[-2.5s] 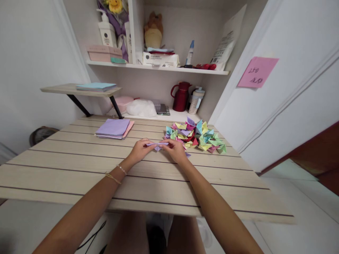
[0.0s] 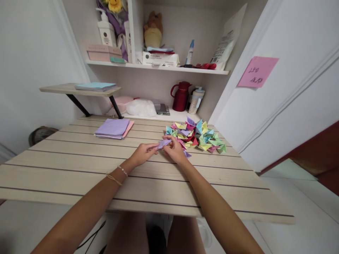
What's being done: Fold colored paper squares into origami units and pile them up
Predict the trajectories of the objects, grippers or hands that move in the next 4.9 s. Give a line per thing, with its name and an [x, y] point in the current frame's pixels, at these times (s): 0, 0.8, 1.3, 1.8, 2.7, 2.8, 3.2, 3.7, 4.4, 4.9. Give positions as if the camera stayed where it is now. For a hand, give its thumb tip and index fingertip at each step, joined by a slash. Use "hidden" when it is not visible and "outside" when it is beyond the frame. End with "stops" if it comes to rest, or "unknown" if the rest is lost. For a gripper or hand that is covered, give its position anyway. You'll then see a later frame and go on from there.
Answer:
left hand: [158, 150]/[161, 146] [158, 154]/[157, 155] [155, 149]/[156, 150] [156, 149]/[157, 149] [157, 151]/[157, 150] [159, 153]/[160, 151] [158, 146]/[158, 141] [158, 144]/[157, 146] stops
right hand: [164, 148]/[163, 139] [163, 151]/[160, 141] [163, 148]/[161, 143] [162, 144]/[159, 147] [161, 148]/[160, 147] [163, 149]/[160, 149] [164, 146]/[161, 148] [162, 148]/[158, 145] [164, 146]/[167, 155] [163, 148]/[161, 151]

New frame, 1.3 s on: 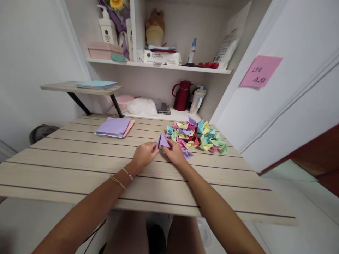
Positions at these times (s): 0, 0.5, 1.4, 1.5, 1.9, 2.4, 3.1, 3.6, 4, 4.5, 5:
purple paper folded into an origami boat: [163, 142] [161, 142] [162, 144] [163, 143] [163, 144] [163, 145] [162, 144] [162, 146] [161, 150] [157, 147] [163, 145]
left hand: [156, 148]/[157, 150] [157, 149]/[158, 148] [158, 150]/[158, 150] [160, 153]/[160, 150] [159, 146]/[159, 140] [159, 144]/[158, 145] [158, 144]/[157, 145] [159, 144]/[157, 145] [159, 145]/[160, 145] [154, 143]/[153, 140] [159, 145]/[158, 145]
right hand: [164, 147]/[162, 143] [163, 143]/[160, 146] [162, 148]/[161, 147] [163, 148]/[161, 148] [165, 146]/[161, 148] [163, 148]/[159, 145] [165, 145]/[167, 154] [164, 147]/[161, 150] [166, 148]/[159, 141] [160, 151]/[157, 146] [166, 140]/[165, 143]

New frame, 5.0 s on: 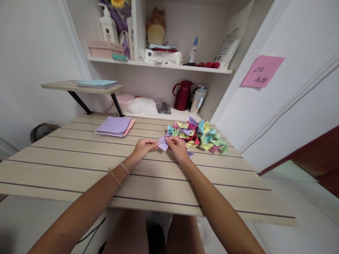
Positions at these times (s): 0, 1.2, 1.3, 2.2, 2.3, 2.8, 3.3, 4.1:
right hand: [167, 140]/[165, 142] [165, 141]/[165, 146] [165, 141]/[164, 145] [166, 141]/[165, 145] [165, 141]/[163, 144] [164, 141]/[161, 144] [163, 144]/[161, 142] [162, 146]/[161, 139]

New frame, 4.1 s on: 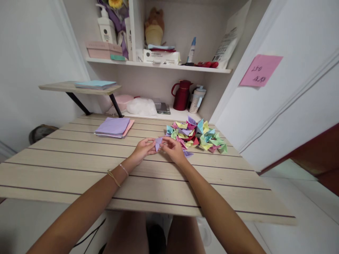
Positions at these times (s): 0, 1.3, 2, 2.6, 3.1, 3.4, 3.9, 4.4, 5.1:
purple paper folded into an origami boat: [158, 144] [158, 146] [156, 147] [156, 147] [155, 148] [157, 145] [159, 146] [157, 143] [156, 137]
left hand: [156, 143]/[156, 142] [160, 149]/[162, 144] [158, 151]/[158, 135] [158, 151]/[158, 135] [158, 151]/[159, 136] [156, 142]/[151, 131] [158, 145]/[157, 142] [158, 143]/[156, 143] [151, 138]/[150, 134]
right hand: [161, 146]/[160, 140] [161, 146]/[160, 142] [162, 147]/[160, 146] [161, 147]/[159, 146] [161, 148]/[159, 148] [162, 146]/[161, 146] [162, 145]/[161, 144] [158, 147]/[158, 147] [166, 141]/[164, 141]

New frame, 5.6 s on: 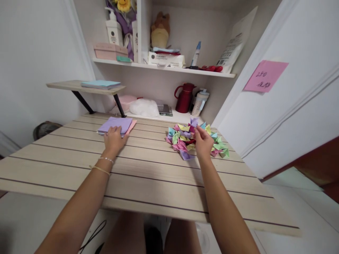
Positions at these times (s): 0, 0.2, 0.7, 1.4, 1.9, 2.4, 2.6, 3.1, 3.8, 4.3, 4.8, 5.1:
purple paper square: [116, 124] [116, 124] [118, 124] [122, 125] [153, 137] [167, 139] [161, 142] [162, 135] [160, 133] [157, 140] [155, 138] [154, 136]
pink paper square: hidden hidden hidden [134, 133] [126, 129] stops
left hand: [128, 134]/[124, 128] [125, 134]/[124, 133] [127, 132]/[123, 133] [132, 129]/[131, 131] [150, 140]/[153, 138] [148, 138]/[147, 128] [154, 147]/[155, 134] [155, 142]/[154, 140] [149, 137]/[151, 135] [152, 140]/[152, 139] [151, 140]/[152, 136] [156, 146]/[156, 139]
right hand: [196, 131]/[197, 127] [196, 132]/[201, 127] [191, 136]/[191, 130] [167, 147]/[163, 141] [162, 151]/[165, 134] [172, 143]/[173, 138] [168, 146]/[168, 140] [170, 140]/[168, 142] [170, 140]/[171, 130] [157, 158]/[158, 138] [161, 151]/[160, 144] [167, 143]/[167, 145]

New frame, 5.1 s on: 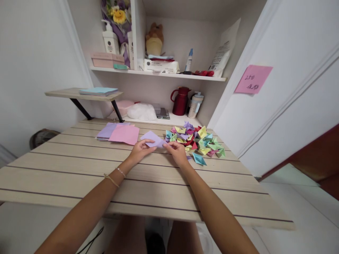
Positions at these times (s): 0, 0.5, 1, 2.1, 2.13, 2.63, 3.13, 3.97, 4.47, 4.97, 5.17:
purple paper square: [152, 140] [154, 139] [157, 139] [149, 133] [149, 133] [157, 136] [156, 146] [155, 143] [157, 145] stops
left hand: [155, 149]/[154, 143] [154, 148]/[153, 142] [155, 146]/[152, 149] [148, 142]/[148, 142] [148, 142]/[148, 142] [150, 143]/[151, 144] [152, 147]/[150, 143] [152, 147]/[150, 145] [154, 147]/[152, 145] [157, 150]/[156, 150] [157, 149]/[155, 150]
right hand: [165, 146]/[165, 148] [159, 150]/[162, 144] [156, 153]/[155, 151] [158, 151]/[162, 141] [158, 151]/[162, 141] [160, 148]/[160, 150] [157, 157]/[163, 138] unknown

